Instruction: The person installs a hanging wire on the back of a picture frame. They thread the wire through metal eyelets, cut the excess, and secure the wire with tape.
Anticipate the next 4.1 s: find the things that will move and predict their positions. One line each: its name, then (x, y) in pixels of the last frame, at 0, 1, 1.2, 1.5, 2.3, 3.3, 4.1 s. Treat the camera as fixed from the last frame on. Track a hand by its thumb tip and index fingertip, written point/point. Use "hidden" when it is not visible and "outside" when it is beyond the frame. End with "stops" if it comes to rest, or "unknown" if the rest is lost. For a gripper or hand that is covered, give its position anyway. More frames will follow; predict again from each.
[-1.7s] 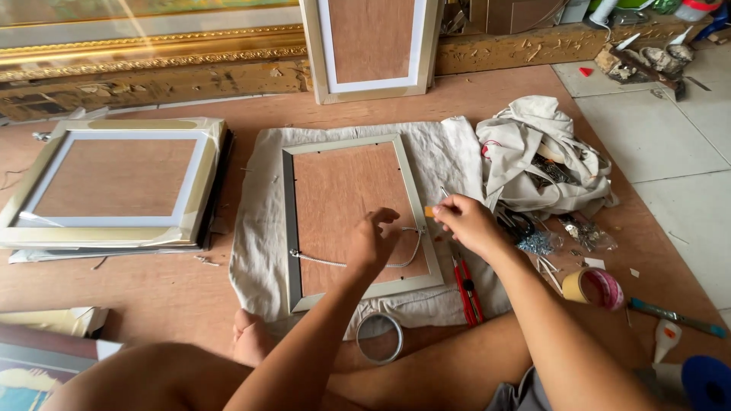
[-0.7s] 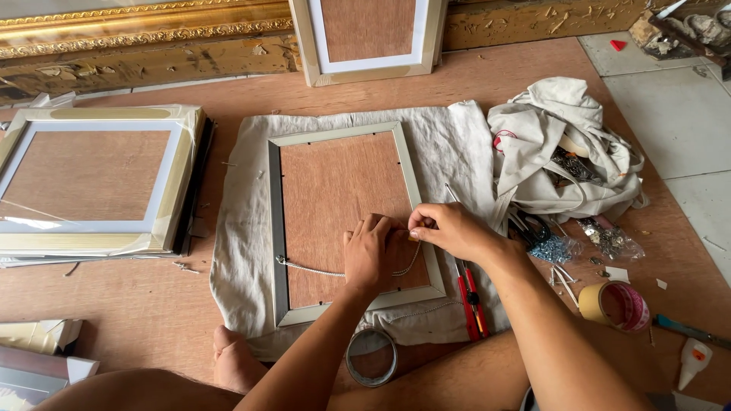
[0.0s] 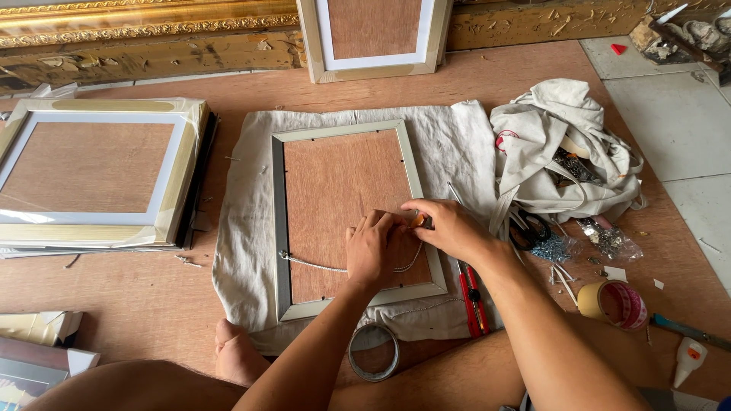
left hand: (403, 230)/(401, 232) (404, 230)/(401, 232) (404, 230)/(401, 233) (420, 244)/(401, 234) (402, 239)/(403, 221) (403, 234)/(402, 232) (403, 232)/(403, 230)
right hand: (417, 230)/(402, 204) (417, 232)/(399, 207) (418, 232)/(403, 205) (420, 230)/(408, 203) (421, 228)/(406, 204) (421, 237)/(408, 209) (426, 237)/(418, 229)

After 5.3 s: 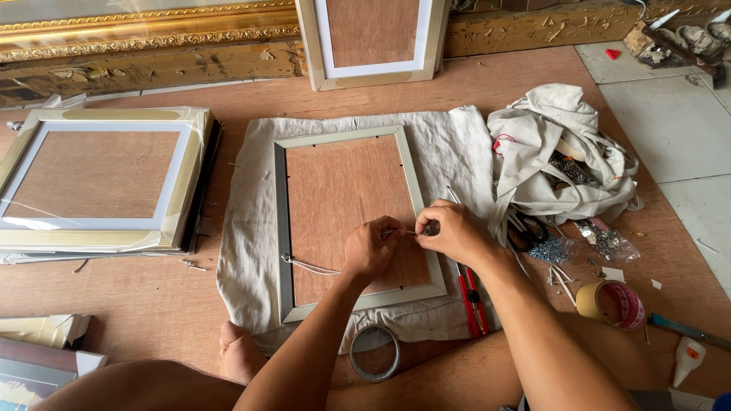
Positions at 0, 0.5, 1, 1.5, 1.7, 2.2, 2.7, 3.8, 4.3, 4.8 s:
right hand: (418, 240)/(423, 234) (421, 230)/(421, 230) (416, 227)/(418, 226) (430, 239)/(423, 238) (432, 249)/(422, 247) (428, 247)/(415, 234) (425, 244)/(414, 231) (417, 243)/(417, 239) (421, 233)/(413, 233) (426, 240)/(419, 234)

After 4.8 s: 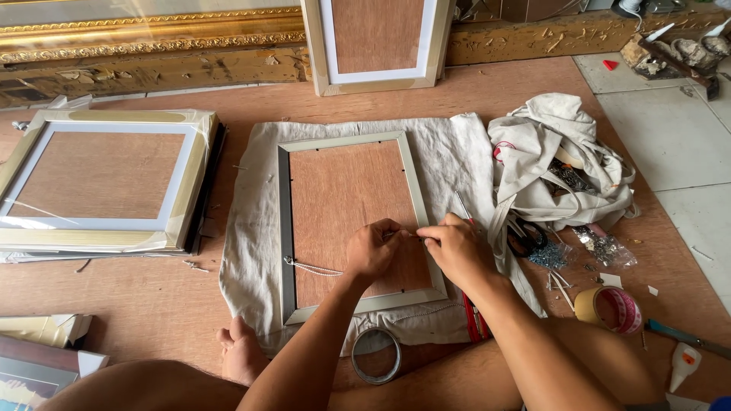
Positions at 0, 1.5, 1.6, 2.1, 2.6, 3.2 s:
white hanging wire: (342, 273) (333, 281) (326, 284) (335, 282) (332, 282) (324, 278)
left hand: (404, 234)/(403, 235) (367, 319)/(355, 293) (355, 322)/(351, 293) (358, 301)/(360, 294) (361, 315)/(362, 298) (355, 310)/(355, 297)
right hand: (427, 242)/(421, 236) (397, 276)/(389, 252) (390, 306)/(374, 278) (380, 322)/(382, 300) (379, 326)/(381, 300) (386, 282)/(384, 262)

